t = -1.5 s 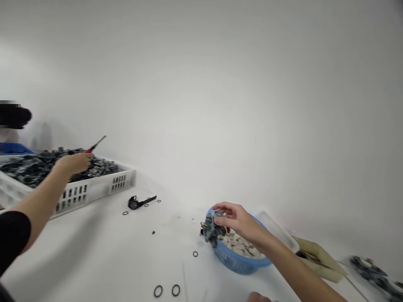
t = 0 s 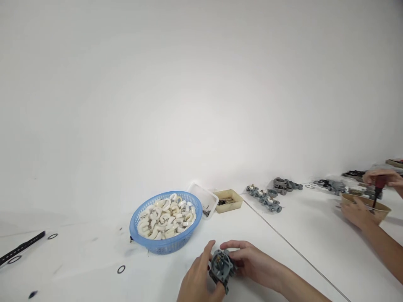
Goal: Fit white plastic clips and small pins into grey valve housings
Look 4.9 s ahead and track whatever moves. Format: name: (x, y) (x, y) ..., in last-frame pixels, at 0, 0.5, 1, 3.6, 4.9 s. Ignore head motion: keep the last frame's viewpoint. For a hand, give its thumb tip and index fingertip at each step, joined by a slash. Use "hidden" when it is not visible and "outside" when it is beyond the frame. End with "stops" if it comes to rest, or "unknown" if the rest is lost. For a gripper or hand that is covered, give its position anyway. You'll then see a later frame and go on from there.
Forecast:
right hand: (230, 257)/(222, 248) (203, 217)/(198, 211) (171, 221)/(173, 216) (198, 211)/(200, 208) (227, 248)/(227, 248)

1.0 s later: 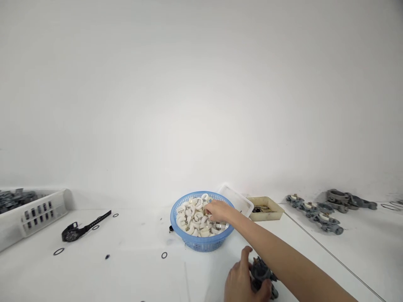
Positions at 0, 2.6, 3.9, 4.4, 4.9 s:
right hand: (205, 218)/(206, 215) (229, 214)/(231, 210) (271, 261)/(269, 260) (273, 260)/(271, 261) (276, 269)/(269, 264)

